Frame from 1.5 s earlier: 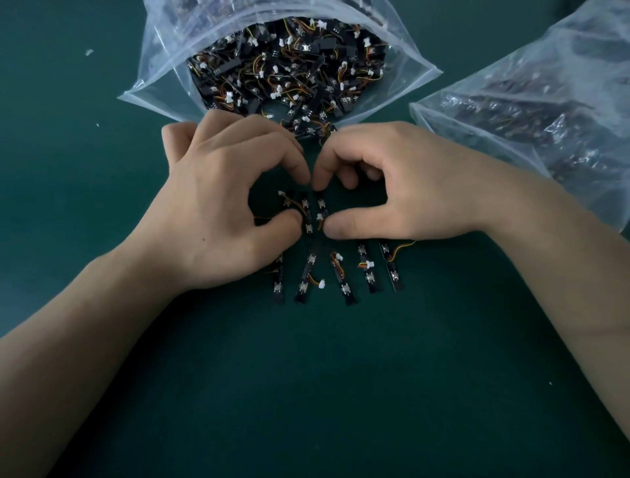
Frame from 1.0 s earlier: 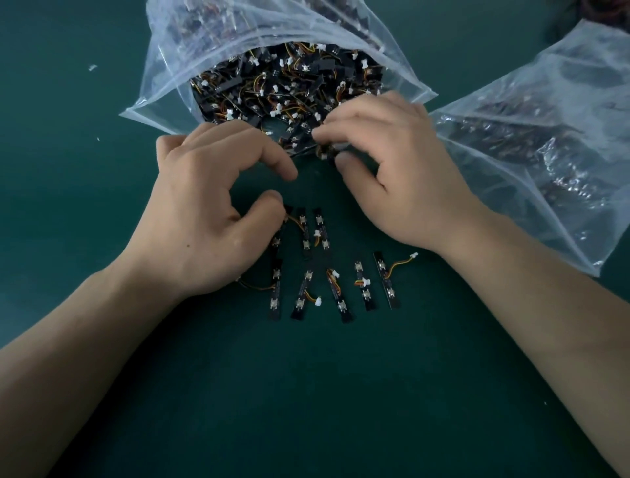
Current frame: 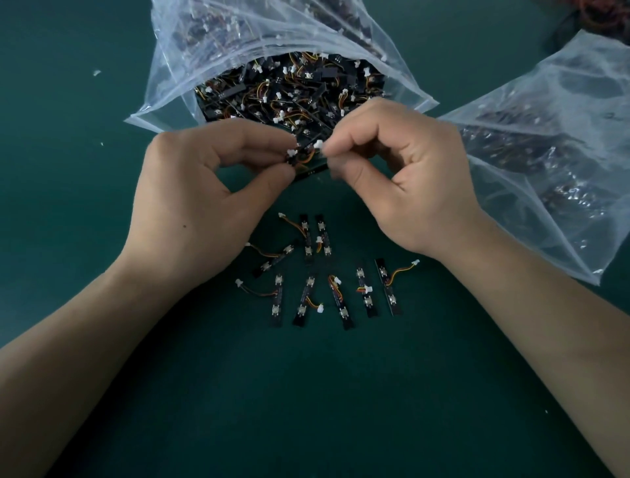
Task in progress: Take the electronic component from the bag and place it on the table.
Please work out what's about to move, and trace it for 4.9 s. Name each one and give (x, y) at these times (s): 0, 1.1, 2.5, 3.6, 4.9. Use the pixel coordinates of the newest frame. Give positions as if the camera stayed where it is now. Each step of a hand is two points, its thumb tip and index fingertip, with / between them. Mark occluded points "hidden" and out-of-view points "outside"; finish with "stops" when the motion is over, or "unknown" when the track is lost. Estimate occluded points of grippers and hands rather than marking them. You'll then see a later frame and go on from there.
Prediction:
black circuit strip with wire: (297, 158) (302, 176) (333, 163) (343, 222) (351, 226)
black circuit strip with wire: (313, 171) (328, 144) (361, 183) (379, 187) (372, 235)
left hand: (286, 164)/(289, 136) (280, 173)/(300, 165) (307, 142)/(324, 131) (349, 194)/(354, 192) (320, 165)/(327, 176)
right hand: (335, 152)/(328, 148) (373, 123)/(366, 136) (376, 197)/(361, 156) (378, 186)/(367, 172) (383, 187)/(378, 198)

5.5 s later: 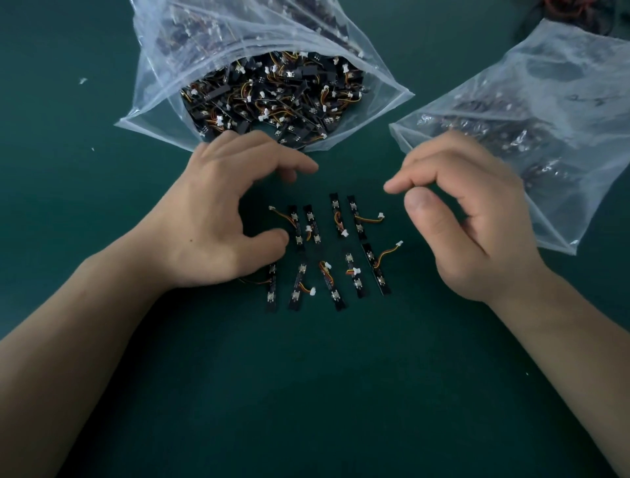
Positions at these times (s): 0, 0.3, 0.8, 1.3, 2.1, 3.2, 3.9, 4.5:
black circuit strip with wire: (269, 235) (269, 227) (270, 214) (271, 220) stops
left hand: (281, 238)/(311, 174) (269, 233)/(310, 172) (253, 227)/(304, 169) (277, 235)/(316, 174) (302, 238)/(315, 199) (292, 231)/(313, 138) (300, 239)/(311, 192) (301, 238)/(303, 217)
right hand: (414, 182)/(391, 190) (421, 170)/(394, 178) (351, 282)/(347, 164) (329, 297)/(333, 163) (317, 302)/(332, 255) (328, 289)/(339, 257) (333, 287)/(329, 233) (329, 286)/(315, 237)

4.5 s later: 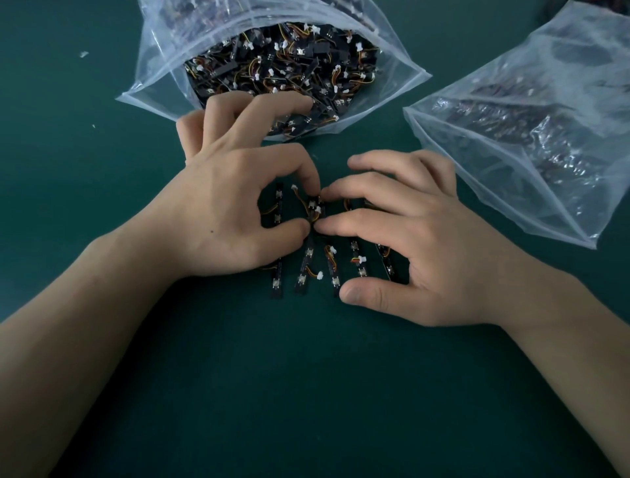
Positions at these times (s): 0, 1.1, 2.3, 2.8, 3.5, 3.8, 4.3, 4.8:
left hand: (308, 223)/(310, 201) (288, 207)/(307, 165) (284, 184)/(308, 146) (276, 176)/(308, 145) (234, 165)/(274, 170) (233, 165)/(270, 169) (228, 165)/(251, 174) (237, 138)/(256, 155)
right hand: (337, 274)/(322, 223) (342, 268)/(335, 226) (320, 319)/(312, 279) (345, 250)/(349, 233) (421, 172)/(385, 175) (420, 172)/(386, 175) (420, 171)/(387, 172) (423, 158)/(398, 170)

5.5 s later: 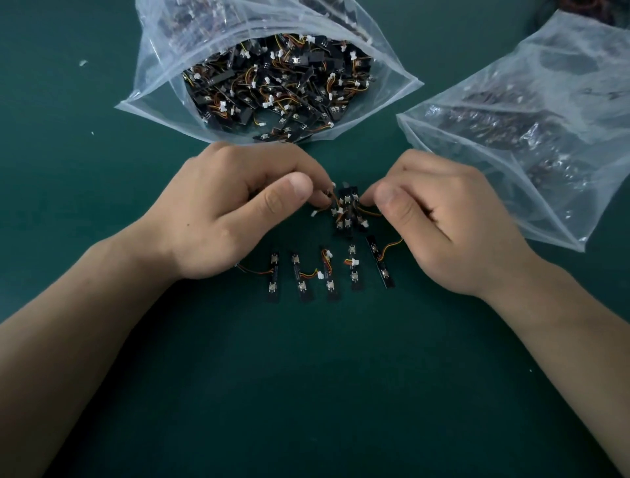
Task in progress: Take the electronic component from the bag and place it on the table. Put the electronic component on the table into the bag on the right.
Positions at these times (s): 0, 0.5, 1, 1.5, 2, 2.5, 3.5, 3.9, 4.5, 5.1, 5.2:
black circuit strip with wire: (299, 275) (299, 275) (299, 275) (299, 275) (324, 281) hidden hidden hidden hidden hidden hidden
bunch of black wired circuit strips: (345, 209) (368, 194) (381, 178) (403, 218) (357, 262) (357, 240) (400, 174) (454, 138) (452, 154) (477, 114) (474, 123)
partly filled clear plastic bag: (529, 128) (529, 128) (529, 128) (529, 128) (529, 128) (529, 128) (529, 128) (545, 126) (549, 124) (555, 118) (552, 120)
left hand: (309, 168)/(331, 186) (327, 172)/(349, 171) (383, 267)/(387, 257) (274, 224)/(337, 218) (305, 283)/(344, 245) (347, 242)/(328, 231) (315, 182)/(328, 188) (309, 196)/(325, 202) (311, 201)/(327, 206) stops
right hand: (383, 179)/(365, 202) (352, 199)/(363, 197) (375, 178)/(386, 185) (391, 220)/(399, 216) (367, 239)/(372, 238) (361, 248)/(370, 235) (415, 194)/(410, 185) (464, 166)/(460, 147) (454, 161)/(459, 139) (465, 165)/(472, 144) (465, 170)/(472, 144)

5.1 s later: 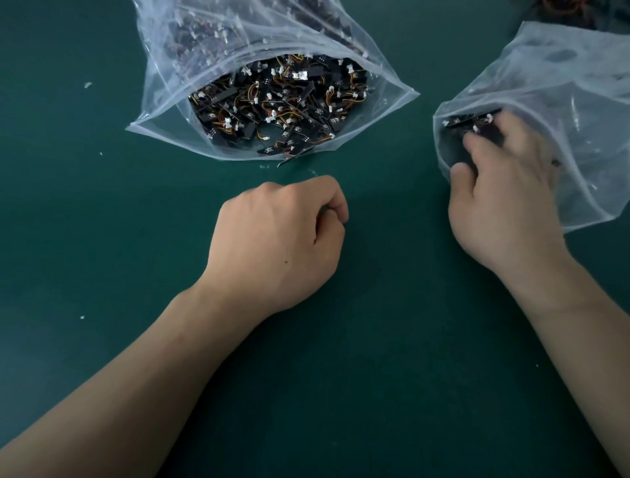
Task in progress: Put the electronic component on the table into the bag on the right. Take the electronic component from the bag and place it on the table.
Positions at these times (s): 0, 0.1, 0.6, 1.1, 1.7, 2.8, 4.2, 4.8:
partly filled clear plastic bag: (546, 123) (544, 125) (541, 128) (527, 125) stops
black circuit strip with wire: hidden hidden hidden hidden hidden (329, 168) (348, 162) (372, 155)
black circuit strip with wire: hidden hidden hidden hidden hidden (346, 192) (330, 197) (331, 198)
left hand: (320, 211)/(335, 216) (322, 212)/(335, 215) (321, 213)/(336, 216) (326, 215)/(339, 219) (317, 192)/(336, 186) (321, 202)/(346, 196) (299, 158)/(283, 205) (304, 184)/(307, 174)
right hand: (463, 170)/(468, 149) (463, 174)/(468, 149) (415, 183)/(450, 151) (404, 198)/(420, 172) (397, 193)/(424, 148) (366, 213)/(367, 176) (347, 178)/(363, 180) (371, 168)/(380, 167)

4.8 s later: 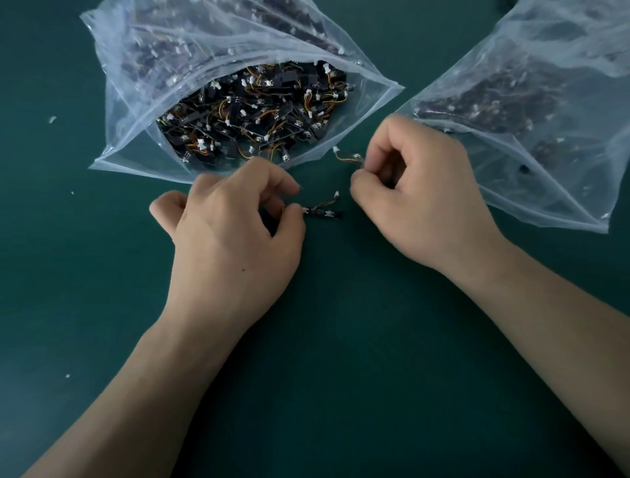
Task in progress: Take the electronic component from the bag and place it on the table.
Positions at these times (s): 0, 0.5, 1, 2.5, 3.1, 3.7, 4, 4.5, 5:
black circuit strip with wire: (321, 213) (311, 216) (332, 205) (320, 205) (318, 202) (314, 195) stops
black circuit strip with wire: hidden hidden (296, 204) (293, 199) (278, 210) (287, 215) (305, 219) (306, 222) (304, 225)
left hand: (290, 203)/(292, 191) (277, 200)/(298, 194) (291, 195)/(298, 185) (281, 191)/(288, 172) (247, 211)/(282, 183) (272, 211)/(296, 191) (293, 207)/(306, 190) (294, 214)/(311, 204) (293, 218)/(309, 210)
right hand: (361, 176)/(371, 174) (338, 208)/(325, 202) (348, 207)/(358, 211) (340, 209)/(347, 214) (340, 209)/(346, 212) (323, 219)/(330, 200) (317, 225)/(320, 210) (309, 228)/(311, 214) (310, 222)/(315, 225)

